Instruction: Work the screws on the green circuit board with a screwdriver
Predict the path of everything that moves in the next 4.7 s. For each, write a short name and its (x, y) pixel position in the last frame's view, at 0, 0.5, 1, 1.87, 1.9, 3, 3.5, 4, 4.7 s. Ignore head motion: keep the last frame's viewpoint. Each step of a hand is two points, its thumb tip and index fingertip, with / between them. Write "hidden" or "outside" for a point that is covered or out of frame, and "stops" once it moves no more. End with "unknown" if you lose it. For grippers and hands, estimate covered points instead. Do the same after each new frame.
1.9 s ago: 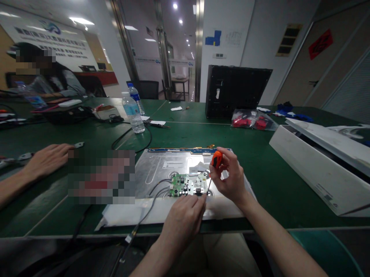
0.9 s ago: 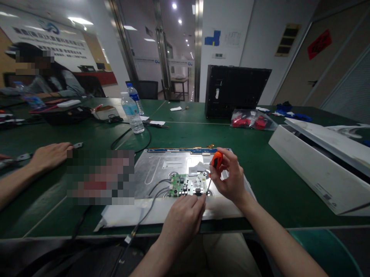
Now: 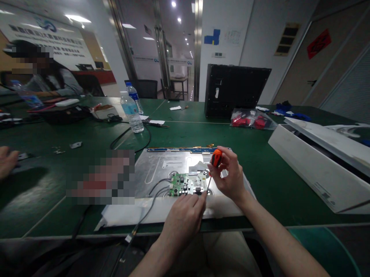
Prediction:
orange and black screwdriver: (216, 161) (215, 161) (214, 161) (214, 161) (214, 161) (222, 159) (238, 188) (246, 197) (278, 213)
silver metal-backed display panel: (176, 184) (176, 184) (176, 184) (176, 184) (176, 184) (176, 184) (176, 184) (182, 185) (204, 192)
green circuit board: (188, 184) (188, 184) (188, 184) (188, 184) (188, 184) (188, 184) (188, 184) (188, 184) (212, 195)
left hand: (201, 204)/(206, 195) (201, 204)/(207, 196) (202, 205)/(206, 197) (202, 204)/(206, 197) (202, 204)/(206, 196) (201, 205)/(206, 198) (178, 246)/(188, 235) (147, 247)/(148, 214) (153, 224)/(149, 200)
right hand: (210, 167)/(216, 150) (209, 167)/(216, 150) (208, 169)/(214, 148) (211, 170)/(216, 148) (211, 170)/(216, 149) (217, 164)/(225, 142) (236, 187)/(231, 183) (239, 194)/(238, 187) (266, 207)/(267, 200)

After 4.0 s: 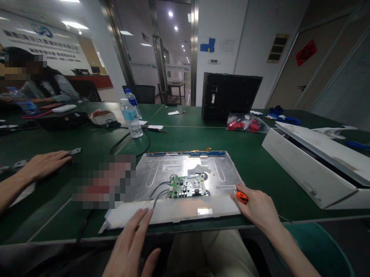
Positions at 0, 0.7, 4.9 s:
orange and black screwdriver: (242, 198) (272, 212) (338, 187)
silver metal-backed display panel: (182, 187) (203, 194) (284, 172)
green circuit board: (187, 186) (210, 196) (301, 178)
left hand: (151, 247)/(152, 215) (155, 226)/(150, 203) (276, 202)/(265, 183)
right hand: (236, 195)/(235, 188) (261, 206)/(262, 200) (328, 183)/(332, 192)

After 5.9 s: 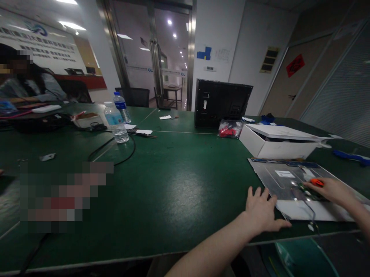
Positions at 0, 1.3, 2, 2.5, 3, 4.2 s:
orange and black screwdriver: (317, 182) hidden (273, 185) (309, 186) hidden (227, 233)
silver metal-backed display panel: (301, 188) (301, 189) (305, 188) (333, 183) hidden (254, 212)
green circuit board: (314, 192) (314, 191) (319, 192) (349, 191) hidden (264, 213)
left hand: (295, 225)/(275, 196) (290, 219)/(280, 198) (283, 215)/(275, 202) (266, 239)/(253, 213) (249, 265)/(239, 228) (201, 205)/(198, 189)

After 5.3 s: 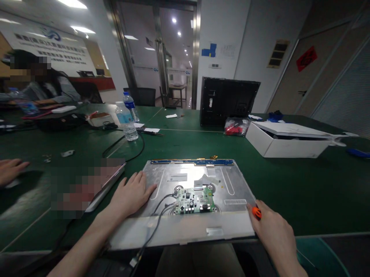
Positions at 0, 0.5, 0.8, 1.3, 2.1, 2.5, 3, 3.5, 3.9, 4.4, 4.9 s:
orange and black screwdriver: (257, 212) (249, 201) (227, 183) (221, 195) (219, 197) (221, 195) (220, 181) (183, 176) (207, 178) (221, 212) (221, 183)
green circuit board: (194, 201) (194, 204) (194, 204) (194, 204) (194, 204) (194, 204) (194, 204) (194, 204) (194, 204) (193, 203) (192, 185)
left hand: (152, 186)/(145, 176) (159, 194)/(164, 189) (162, 207)/(167, 206) (165, 206)/(166, 210) (171, 196)/(171, 199) (171, 195)/(170, 200) (165, 185)/(168, 188) (169, 180)/(175, 180) (166, 190)/(172, 185) (173, 200)/(180, 198) (175, 192)/(178, 197)
right hand: (250, 206)/(253, 210) (241, 196)/(238, 189) (222, 187)/(217, 180) (217, 199)/(214, 198) (220, 199)/(214, 198) (224, 198)/(217, 197) (219, 183)/(217, 184) (184, 181)/(181, 179) (203, 182)/(199, 179) (219, 203)/(210, 200) (212, 185)/(207, 185)

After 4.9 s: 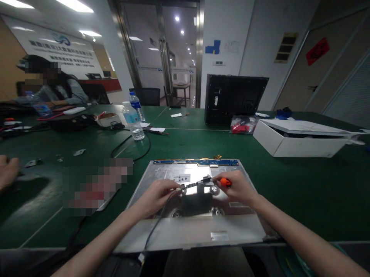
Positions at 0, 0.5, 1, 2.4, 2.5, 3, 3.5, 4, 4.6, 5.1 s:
orange and black screwdriver: (225, 182) (225, 211) (227, 208) (242, 195) (231, 183) (194, 170) (193, 178) (195, 174) (215, 157) (212, 161)
silver metal-backed display panel: (195, 200) (195, 200) (195, 200) (194, 193) stops
green circuit board: (197, 184) (197, 202) (198, 202) (203, 194) stops
left hand: (180, 191)/(183, 195) (178, 196)/(184, 193) (178, 211)/(185, 192) (175, 196)/(168, 183) (175, 192)/(169, 184) (177, 189)/(170, 182) (175, 185)/(177, 179) (185, 183)/(187, 183) (185, 183)/(190, 187) (185, 183)/(189, 186)
right hand: (216, 184)/(212, 185) (222, 203)/(213, 202) (216, 215)/(213, 199) (233, 194)/(231, 190) (223, 185)/(220, 180) (193, 174)/(193, 174) (192, 181)/(190, 182) (192, 177)/(187, 178) (220, 142)/(212, 149) (216, 143)/(207, 153)

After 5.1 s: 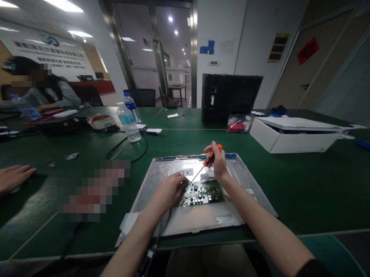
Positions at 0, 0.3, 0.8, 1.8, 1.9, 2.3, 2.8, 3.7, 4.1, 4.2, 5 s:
orange and black screwdriver: (210, 159) (210, 158) (206, 159) (206, 161) (206, 161) (207, 161) (207, 161) (206, 154) stops
left hand: (184, 183)/(188, 186) (183, 185)/(189, 185) (183, 184)/(188, 188) (179, 184)/(180, 188) (179, 183)/(181, 187) (182, 183)/(185, 187) (184, 184)/(188, 189) (182, 189)/(188, 188) (188, 192)/(193, 187) (187, 191)/(193, 186) (185, 189)/(191, 188)
right hand: (213, 141)/(205, 152) (213, 141)/(205, 152) (206, 143)/(202, 154) (205, 144)/(201, 156) (205, 144)/(201, 156) (205, 143)/(203, 155) (205, 144)/(203, 155) (204, 146)/(202, 153) (195, 156)/(196, 153) (195, 156)/(196, 154) (196, 152)/(199, 159)

